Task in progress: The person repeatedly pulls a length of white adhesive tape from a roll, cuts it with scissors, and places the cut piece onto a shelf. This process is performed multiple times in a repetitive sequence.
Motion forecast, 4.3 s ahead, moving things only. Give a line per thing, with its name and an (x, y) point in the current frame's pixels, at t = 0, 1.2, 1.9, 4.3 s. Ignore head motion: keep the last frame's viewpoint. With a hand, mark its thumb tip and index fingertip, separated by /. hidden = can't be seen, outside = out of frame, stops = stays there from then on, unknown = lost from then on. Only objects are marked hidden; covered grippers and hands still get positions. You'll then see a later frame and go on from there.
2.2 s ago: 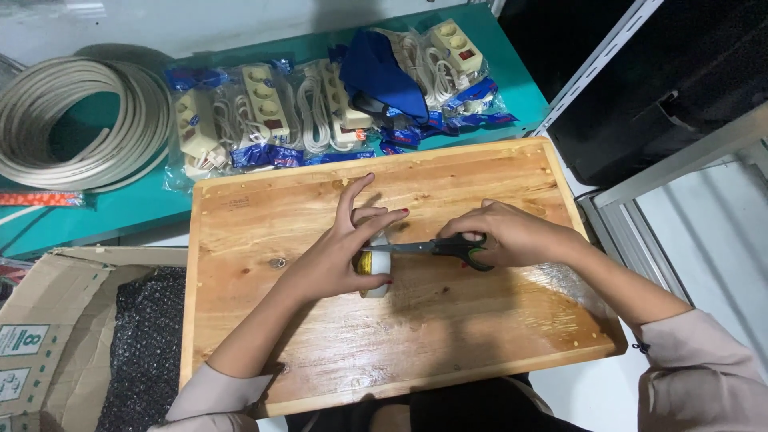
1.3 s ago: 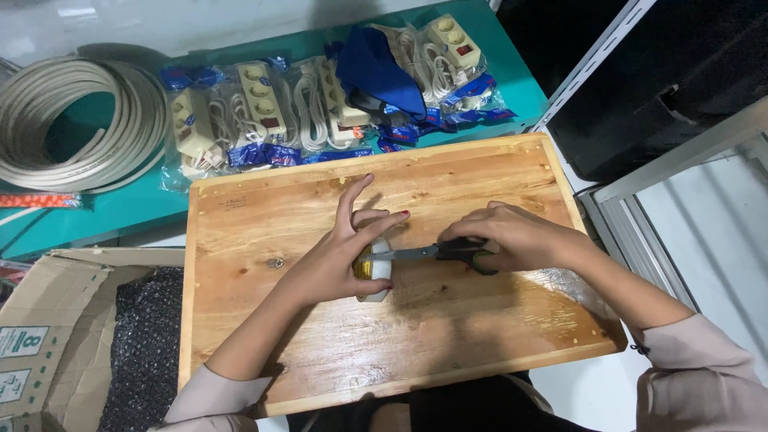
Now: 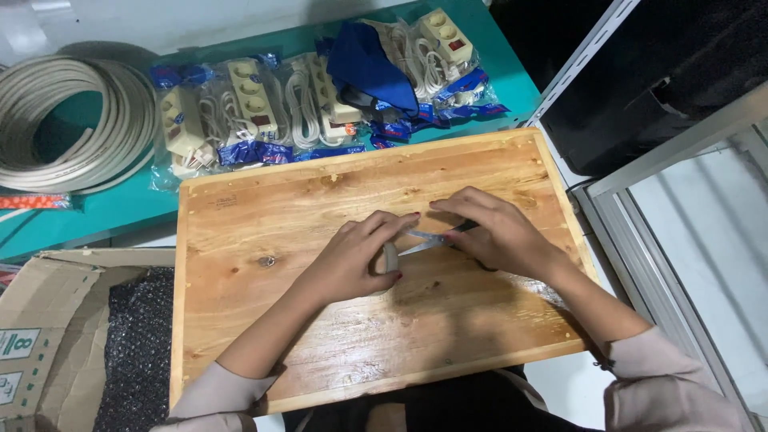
roll of adhesive tape: (384, 259) (371, 274) stops
cut piece of tape: hidden (410, 240) (387, 166) hidden
left hand: (395, 277)/(415, 218) (409, 252)/(421, 225) (391, 181)/(395, 140) (364, 141)/(348, 117)
right hand: (443, 238)/(429, 210) (416, 222)/(413, 227) (398, 153)/(394, 155) unknown

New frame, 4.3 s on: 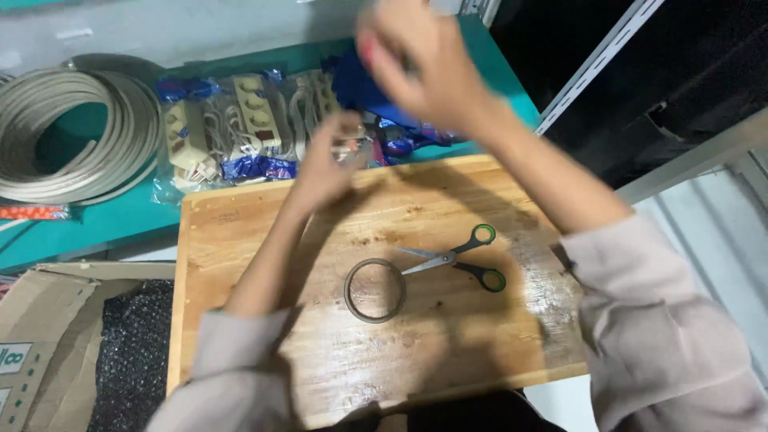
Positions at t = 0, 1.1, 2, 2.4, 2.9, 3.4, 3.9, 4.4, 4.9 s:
roll of adhesive tape: (374, 290) (390, 281) (379, 279) (380, 288) (380, 292) (369, 289) (370, 289) (375, 289) (374, 295)
scissors with black and green handles: (450, 258) (450, 258) (450, 258) (450, 258) (450, 258) (450, 252) (464, 259) (451, 273) (420, 275)
left hand: (372, 161)/(357, 136) (407, 313)/(385, 251) (400, 295)/(392, 251) (395, 305)/(405, 252) (398, 306)/(394, 244) (386, 290)/(370, 237) (380, 295)/(373, 238) (386, 307)/(380, 244) (387, 309)/(387, 252)

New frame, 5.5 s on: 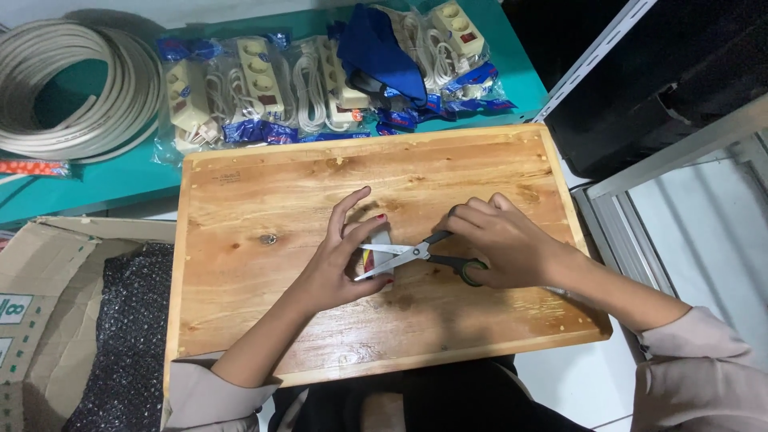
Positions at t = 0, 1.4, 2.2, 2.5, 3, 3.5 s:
scissors with black and green handles: (422, 251) (477, 209) (489, 210) stops
cut piece of tape: hidden hidden (425, 241) (405, 229) (378, 228) (442, 233)
left hand: (389, 276)/(391, 217) (433, 267)/(452, 216) (413, 311)/(421, 259) (371, 226)/(401, 200) (369, 216)/(350, 160) (413, 262)/(446, 233)
right hand: (465, 270)/(446, 234) (478, 214)/(458, 198) (451, 248)/(412, 222) (433, 261)/(418, 255) (387, 265)/(366, 255) (439, 243)/(421, 219)

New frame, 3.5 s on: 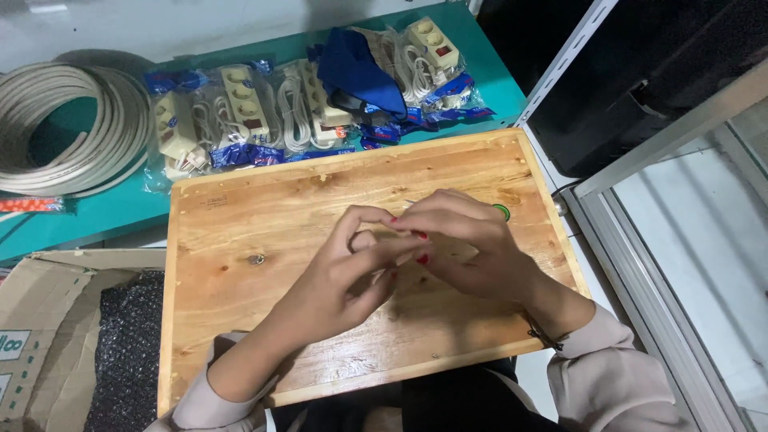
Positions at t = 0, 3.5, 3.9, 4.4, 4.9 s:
roll of adhesive tape: (364, 283) (364, 283) (375, 274) (380, 263) (393, 278)
cut piece of tape: (408, 242) outside hidden hidden hidden
left hand: (391, 272)/(419, 242) (346, 98)/(333, 75) (379, 312)/(383, 237) (399, 295)/(376, 232) (404, 301)/(395, 250)
right hand: (411, 252)/(394, 230) (356, 1)/(355, 14) (397, 265)/(384, 252) (399, 269)/(389, 236) (400, 286)/(408, 270)

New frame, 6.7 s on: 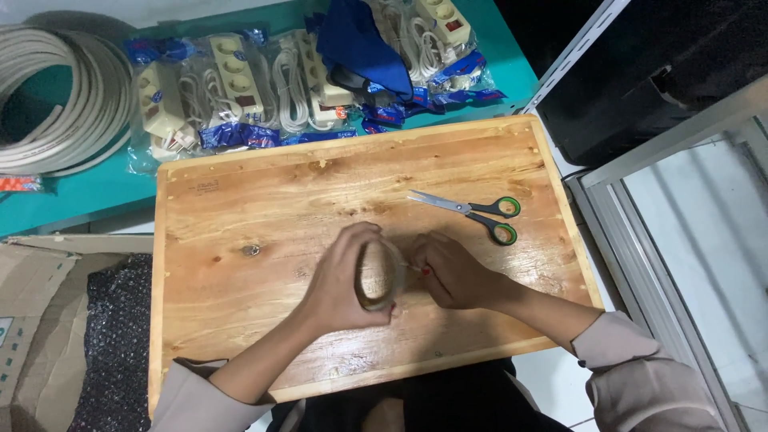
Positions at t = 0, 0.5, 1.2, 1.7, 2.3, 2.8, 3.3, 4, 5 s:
roll of adhesive tape: (378, 275) (362, 267) (357, 292) (341, 284) (337, 278) (339, 278) (334, 275) (339, 281) (358, 277)
scissors with black and green handles: (467, 209) (467, 209) (467, 209) (469, 208) (473, 209) (428, 249) (414, 252) (398, 255) (456, 228)
left hand: (387, 310)/(381, 239) (368, 284)/(379, 243) (370, 306)/(393, 251) (350, 283)/(358, 227) (342, 280)/(345, 220) (351, 290)/(349, 223) (356, 294)/(349, 225) (364, 298)/(356, 233) (387, 279)/(430, 231)
right hand: (426, 264)/(420, 271) (423, 260)/(417, 261) (363, 253)/(370, 226) (480, 228)/(478, 202) (511, 229)/(490, 204) (473, 275)/(434, 244) (464, 273)/(416, 241) (446, 258)/(412, 238) (490, 251)/(474, 212)

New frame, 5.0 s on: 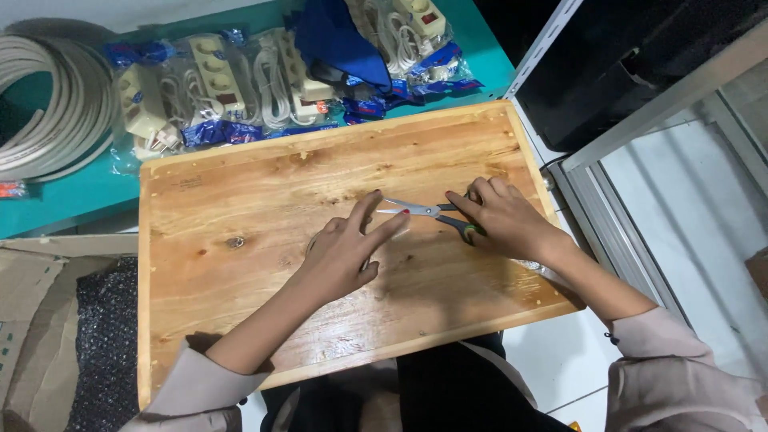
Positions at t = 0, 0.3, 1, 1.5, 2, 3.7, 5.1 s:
roll of adhesive tape: (326, 253) (326, 253) (326, 253) (326, 253) (326, 253) (326, 253) (353, 243)
cut piece of tape: (401, 227) (413, 228) (385, 205) (379, 101) outside hidden hidden
left hand: (367, 263)/(405, 213) (406, 265)/(420, 205) (375, 208)/(382, 173) (371, 96)/(376, 81) outside outside (377, 272)/(343, 204)
right hand: (468, 232)/(451, 195) (428, 232)/(423, 213) (400, 231)/(393, 229) (406, 178)/(386, 158) outside (331, 26)/(334, 17) (361, 240)/(348, 204)

